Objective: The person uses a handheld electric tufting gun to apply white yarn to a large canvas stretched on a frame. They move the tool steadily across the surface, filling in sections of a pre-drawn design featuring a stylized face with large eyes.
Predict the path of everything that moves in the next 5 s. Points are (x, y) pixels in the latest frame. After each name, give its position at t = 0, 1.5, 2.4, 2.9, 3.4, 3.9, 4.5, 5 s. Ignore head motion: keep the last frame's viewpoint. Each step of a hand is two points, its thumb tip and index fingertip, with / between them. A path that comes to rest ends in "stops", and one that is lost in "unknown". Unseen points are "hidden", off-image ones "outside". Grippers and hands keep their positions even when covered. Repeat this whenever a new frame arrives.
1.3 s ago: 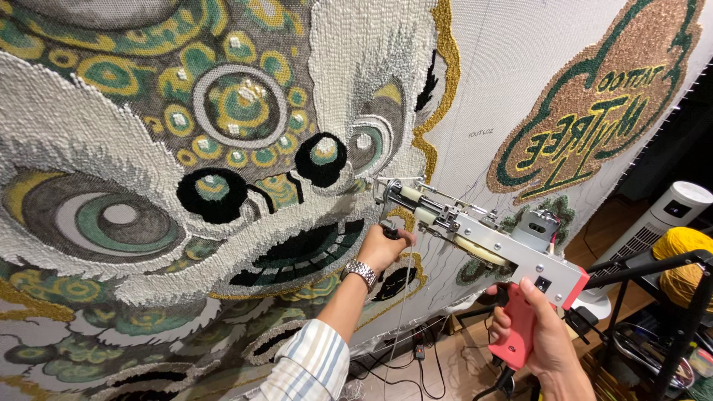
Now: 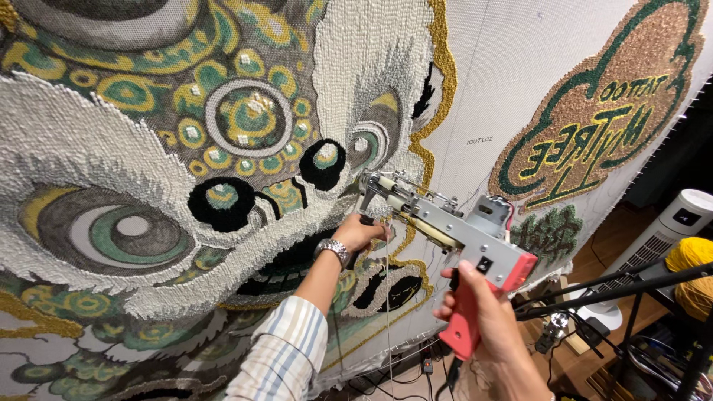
silver tufting gun with pink handle: (459, 236) (440, 230) (444, 227) (448, 222) (450, 220) (447, 220) (446, 216) (447, 212)
left hand: (387, 231)/(383, 233) (363, 207)/(350, 210) (368, 204)/(358, 207) (370, 199)/(360, 201) (372, 198)/(361, 201) (375, 193)/(362, 197) (374, 188)/(362, 192) (375, 183)/(363, 188)
right hand: (465, 267)/(445, 277) (440, 257)/(423, 270) (443, 256)/(430, 270) (447, 253)/(434, 266) (445, 253)/(434, 266) (441, 256)/(441, 267) (437, 256)/(440, 265) (438, 251)/(439, 257)

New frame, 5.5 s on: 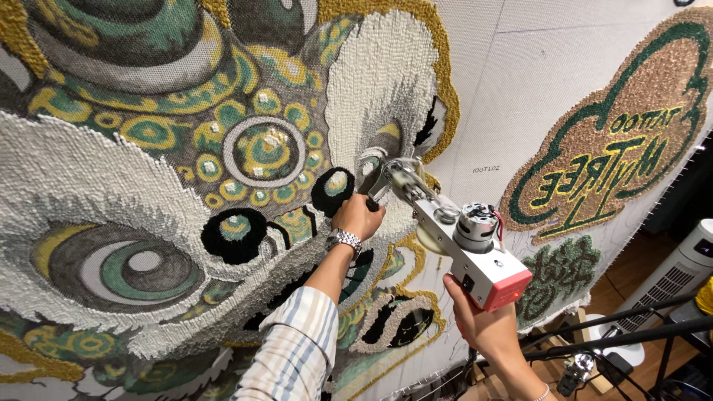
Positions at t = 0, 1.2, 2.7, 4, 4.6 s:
left hand: (383, 211)/(372, 211) (388, 206)/(382, 211) (362, 190)/(378, 193) (384, 198)/(377, 210) (383, 193)/(364, 199)
right hand: (448, 284)/(451, 289) (461, 282)/(472, 268) (498, 280)/(492, 240) (501, 269)/(493, 224) (507, 263)/(492, 220)

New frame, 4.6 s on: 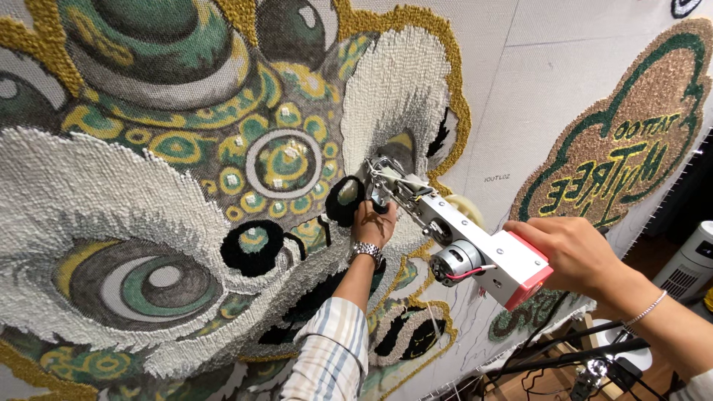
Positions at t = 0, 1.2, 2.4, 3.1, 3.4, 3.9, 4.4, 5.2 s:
silver tufting gun with pink handle: (465, 234) (568, 238) (547, 281) (538, 290) (558, 296) (573, 311) (566, 312) (565, 315)
left hand: (391, 201)/(372, 207) (472, 241)/(476, 245) (460, 285)/(458, 289) (447, 282)/(441, 285) (404, 229)/(395, 224) (399, 219)/(392, 213) (404, 219)/(401, 218) (408, 223)/(403, 221)
right hand: (521, 266)/(505, 224) (589, 287)/(605, 286) (586, 331)/(557, 318) (570, 340)/(543, 330) (593, 349)/(579, 338) (606, 368)/(588, 356) (597, 367)/(579, 362) (594, 366)/(580, 363)

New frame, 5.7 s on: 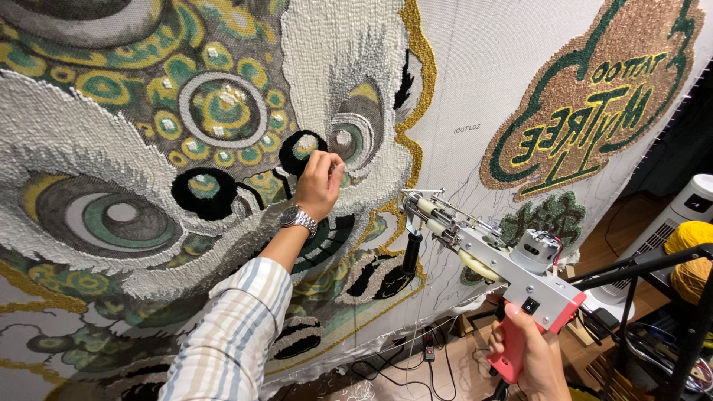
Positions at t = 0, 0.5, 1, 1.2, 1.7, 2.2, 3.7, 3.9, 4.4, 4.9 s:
silver tufting gun with pink handle: (497, 264) (489, 268) (491, 268) (487, 265) (480, 256) (482, 252) (459, 233) (457, 231) (450, 227) (441, 224)
left hand: (341, 165)/(338, 165) (356, 167)/(352, 165) (337, 169)/(335, 167) (334, 173)/(336, 172) (378, 227)/(368, 212) (405, 242)/(406, 242) (390, 234)/(394, 238) (389, 232)/(392, 238) (385, 227)/(388, 231) (378, 221)/(382, 224)
right hand: (512, 308)/(508, 310) (504, 313)/(501, 311) (505, 312)/(505, 314) (504, 311)/(502, 306) (504, 307)/(481, 300) (511, 301)/(484, 298) (483, 276)/(472, 286) (479, 272)/(467, 279) (471, 267)/(459, 273) (451, 263)/(444, 264)

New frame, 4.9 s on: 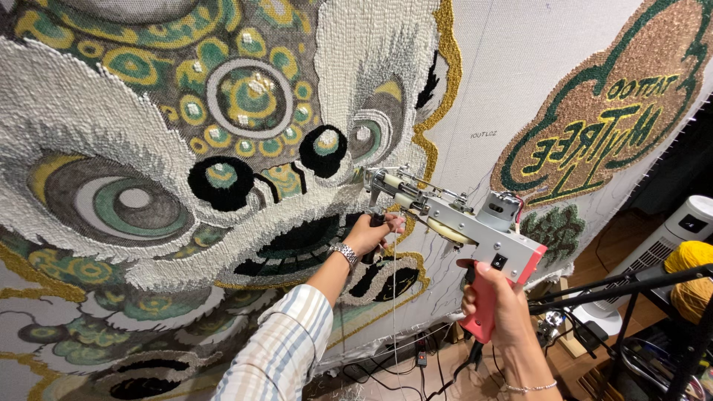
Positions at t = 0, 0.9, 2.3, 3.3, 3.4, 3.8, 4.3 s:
silver tufting gun with pink handle: (466, 227) (488, 237) (453, 220) (428, 218) (431, 218) (426, 217) (424, 219)
left hand: (398, 221)/(400, 224) (409, 236)/(410, 242) (392, 219)/(392, 224) (371, 203)/(352, 216) (368, 201)/(353, 217) (366, 198)/(357, 209) (360, 198)/(357, 216)
right hand: (482, 267)/(471, 267) (521, 276)/(507, 287) (467, 259)/(464, 257) (456, 263)/(456, 229) (462, 259)/(461, 230) (461, 255)/(463, 235) (453, 259)/(459, 238)

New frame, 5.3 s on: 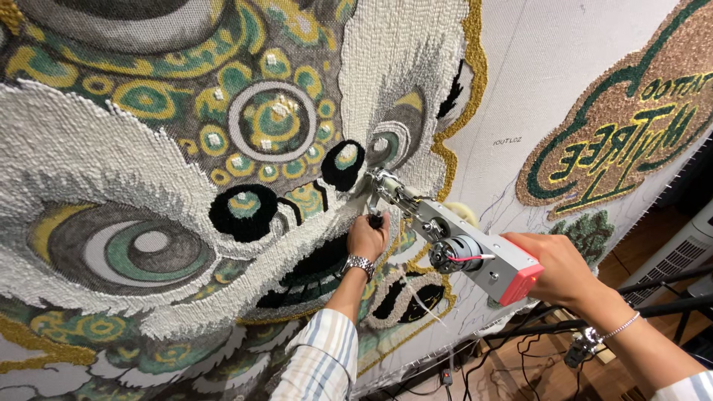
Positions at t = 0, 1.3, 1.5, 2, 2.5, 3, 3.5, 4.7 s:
silver tufting gun with pink handle: (456, 237) (463, 240) (478, 242) (564, 241) (577, 251) (583, 271) (572, 280) (553, 271)
left hand: (386, 215)/(379, 232) (388, 219)/(379, 235) (398, 225)/(408, 226) (478, 239)/(466, 255) (432, 238)/(418, 204) (390, 214)/(391, 170) (463, 279)/(435, 239) (455, 278)/(459, 278)
right hand: (504, 277)/(495, 244) (505, 276)/(495, 239) (521, 281)/(512, 245) (586, 295)/(599, 294) (617, 311)/(609, 301) (619, 333)/(609, 318) (606, 350)/(573, 318) (591, 336)/(551, 314)

